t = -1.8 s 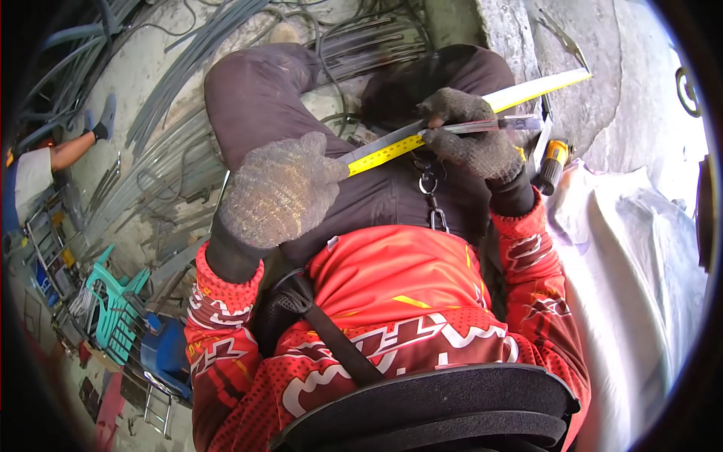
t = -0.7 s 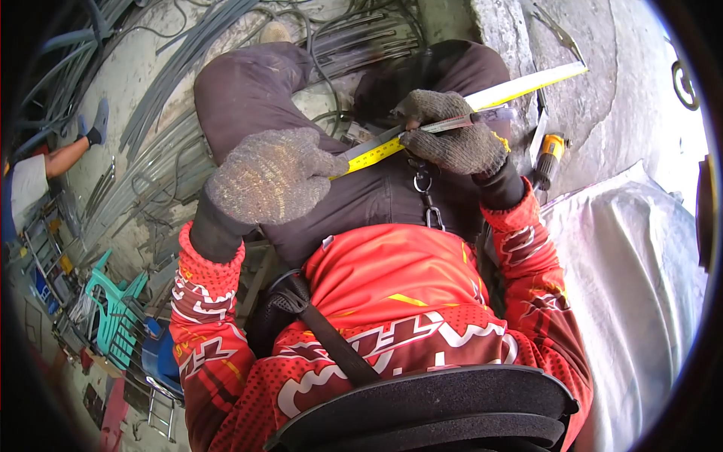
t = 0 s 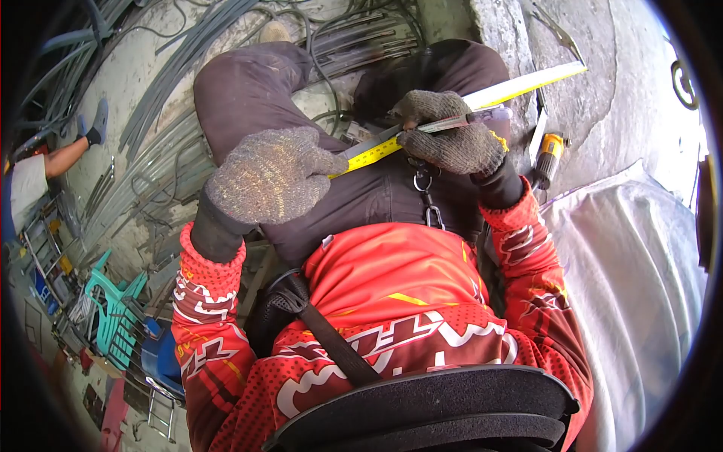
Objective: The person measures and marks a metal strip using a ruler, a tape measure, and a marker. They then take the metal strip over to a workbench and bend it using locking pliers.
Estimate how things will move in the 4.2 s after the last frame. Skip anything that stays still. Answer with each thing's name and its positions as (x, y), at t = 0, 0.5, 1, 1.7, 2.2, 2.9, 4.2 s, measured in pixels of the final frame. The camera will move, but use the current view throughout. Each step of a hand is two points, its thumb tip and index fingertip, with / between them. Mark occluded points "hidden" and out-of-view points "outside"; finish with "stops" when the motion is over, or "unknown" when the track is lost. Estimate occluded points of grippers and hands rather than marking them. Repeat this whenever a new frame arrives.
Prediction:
yellow and black tape measure: (364, 159) (364, 159) (349, 168) (334, 168) (329, 170) stops
long gray metal strip: (382, 137) (383, 137) (375, 142) (366, 140) (360, 143) (350, 152) (351, 151)
long nib marker with red label: (454, 121) (459, 119) (458, 117) (464, 113) (450, 125) (429, 124) (428, 118)
left hand: (322, 184)/(340, 163) (322, 184)/(339, 163) (299, 199)/(317, 174) (282, 200)/(301, 178) (295, 196)/(300, 178) (301, 196)/(300, 181) (296, 201)/(298, 181)
right hand: (402, 138)/(416, 130) (405, 133)/(417, 127) (406, 132)/(418, 125) (405, 127)/(413, 112) (393, 140)/(402, 128) (366, 148)/(382, 136) (369, 142)/(388, 133)

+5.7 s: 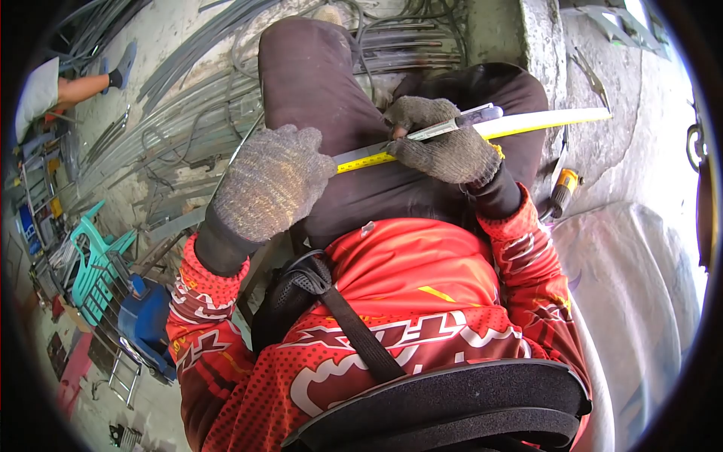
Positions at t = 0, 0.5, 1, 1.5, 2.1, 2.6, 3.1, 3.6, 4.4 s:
yellow and black tape measure: (356, 164) (356, 162) (357, 162) (359, 161) (354, 164) (429, 164) (337, 199) (330, 200) (313, 191)
long gray metal strip: (373, 149) (372, 149) (373, 148) (375, 147) (382, 147) (444, 149) (425, 155) stops
long nib marker with red label: (450, 125) (446, 128) (447, 128) (448, 128) (453, 143) (515, 148) (512, 148) (511, 147) (504, 151)
left hand: (314, 179)/(320, 167) (317, 177)/(321, 164) (314, 182)/(324, 162) (316, 177)/(322, 164) (315, 181)/(320, 167) (389, 199)/(407, 167) (329, 223)/(354, 169) (331, 214)/(343, 178) (318, 206)/(319, 161)
right hand: (394, 147)/(403, 137) (395, 150)/(397, 136) (396, 152)/(396, 136) (396, 150)/(399, 136) (416, 137)/(412, 117) (474, 146)/(478, 129) (474, 142)/(477, 122) (476, 140)/(477, 116) (468, 144)/(471, 114)

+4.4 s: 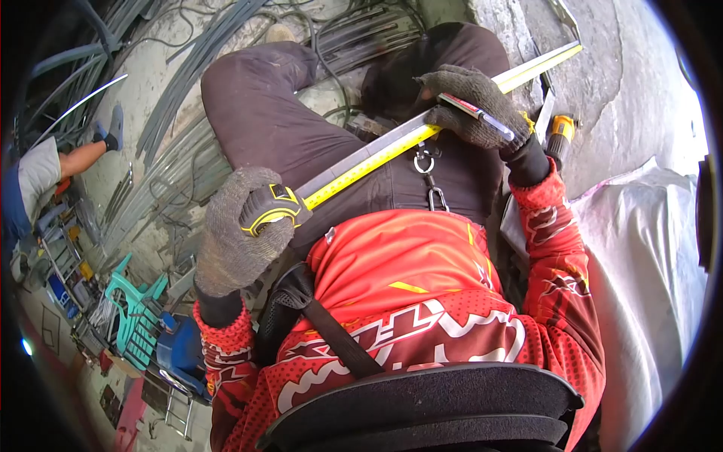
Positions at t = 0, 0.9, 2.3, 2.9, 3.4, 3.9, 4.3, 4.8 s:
yellow and black tape measure: (275, 209) (273, 200) (272, 196) (272, 194) (269, 193) (244, 221) (234, 185) (264, 133)
long gray metal strip: (384, 141) (372, 141) (374, 136) (374, 133) (361, 138) (329, 157) (336, 123) (375, 80)
long nib marker with red label: (474, 112) (468, 136) (463, 137) (465, 134) (467, 125) (438, 137) (457, 102) (483, 87)
left hand: (284, 221)/(272, 180) (282, 209)/(271, 169) (281, 209)/(268, 164) (277, 208)/(269, 163) (276, 202)/(266, 162) (252, 234)/(241, 190) (236, 196)/(232, 151) (268, 144)/(267, 100)
right hand: (433, 116)/(425, 84) (405, 150)/(417, 135) (400, 152)/(419, 134) (400, 150)/(420, 131) (402, 142)/(417, 122) (371, 161)/(386, 138) (384, 120)/(404, 104) (417, 89)/(432, 77)

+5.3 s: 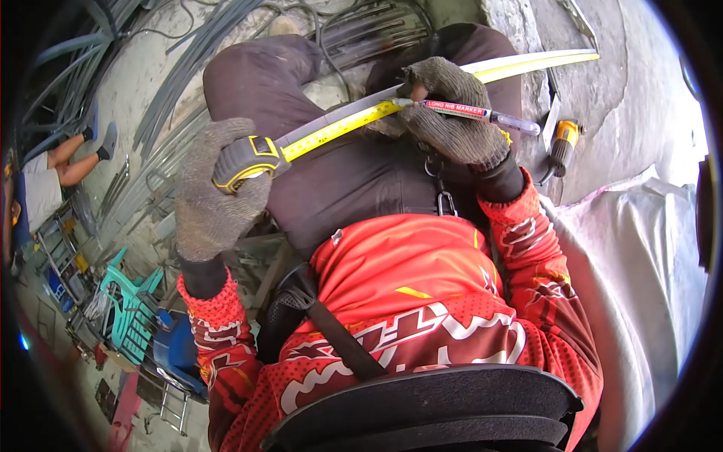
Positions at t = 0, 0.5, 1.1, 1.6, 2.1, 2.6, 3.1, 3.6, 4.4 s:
yellow and black tape measure: (249, 163) (242, 160) (242, 159) (242, 159) (243, 161) (243, 162) (218, 189) stops
long gray metal strip: (368, 102) (369, 103) (370, 102) (369, 102) (369, 102) (369, 101) (351, 110) (335, 115) (337, 116)
long nib marker with red label: (469, 112) (467, 110) (466, 111) (463, 111) (464, 111) (474, 104) (473, 104) (439, 117) (442, 113)
left hand: (258, 173)/(248, 128) (243, 174)/(232, 127) (247, 173)/(234, 129) (242, 172)/(233, 127) (243, 174)/(234, 128) (253, 170)/(241, 131) (228, 199)/(216, 160) stops
right hand: (401, 115)/(419, 94) (400, 116)/(408, 88) (399, 117)/(413, 96) (396, 117)/(409, 94) (396, 119)/(409, 94) (400, 106)/(416, 92) (405, 101)/(424, 92) (363, 123)/(377, 103) (368, 120)/(387, 104)

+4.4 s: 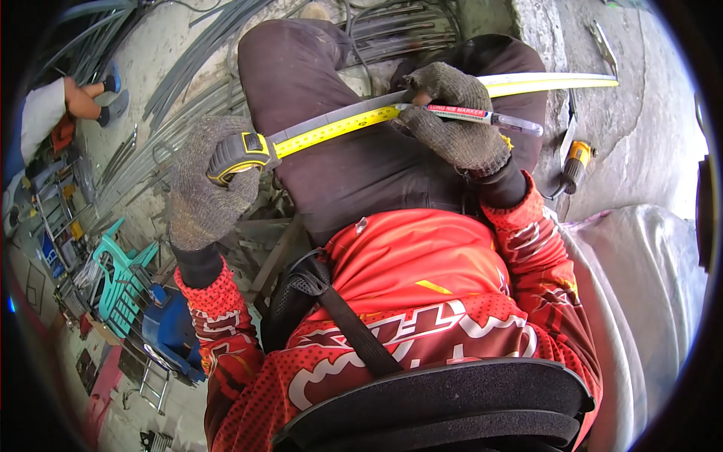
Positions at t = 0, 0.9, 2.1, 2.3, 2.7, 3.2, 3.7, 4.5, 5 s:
yellow and black tape measure: (242, 157) (243, 157) (243, 158) (243, 158) (242, 157) (242, 157) (239, 162) (372, 142) (283, 158)
long gray metal strip: (373, 104) (375, 103) (377, 103) (378, 102) (377, 102) (376, 102) (370, 108) (470, 109) (426, 109)
long nib marker with red label: (472, 115) (466, 120) (475, 109) (470, 117) (465, 120) (466, 119) (448, 112) (528, 114) (518, 121)
left hand: (246, 173)/(243, 128) (245, 173)/(245, 126) (245, 173)/(243, 128) (245, 171)/(242, 128) (247, 171)/(244, 128) (246, 171)/(246, 129) (245, 178)/(238, 133) (379, 142)/(380, 115) (288, 166)/(286, 134)
right hand: (402, 113)/(422, 99) (400, 124)/(416, 105) (403, 111)/(421, 96) (400, 117)/(418, 102) (395, 123)/(415, 104) (397, 119)/(410, 98) (399, 110)/(398, 81) (491, 103)/(493, 83) (483, 101)/(487, 72)

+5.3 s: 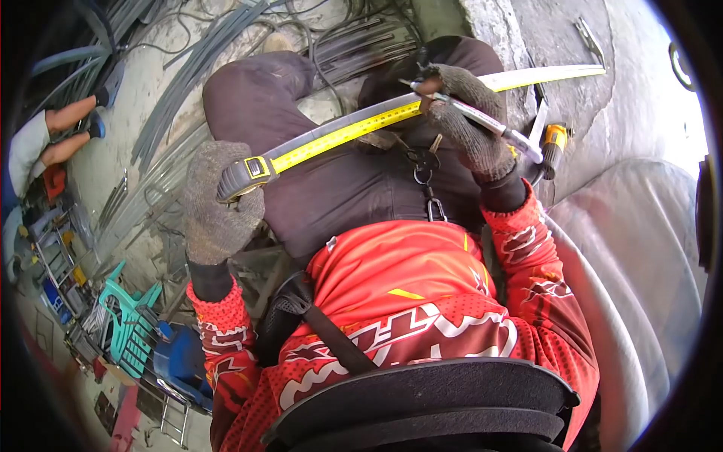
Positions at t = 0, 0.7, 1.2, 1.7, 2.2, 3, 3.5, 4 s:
long nib marker with red label: (481, 119) (484, 92) (491, 94) (478, 108) (468, 110) stops
right hand: (427, 110)/(427, 80) (450, 82)/(439, 69) (451, 84)/(447, 70) (431, 94)/(433, 74) (407, 108)/(418, 95) (406, 110)/(416, 94) (403, 112)/(415, 99) (403, 113)/(413, 100)

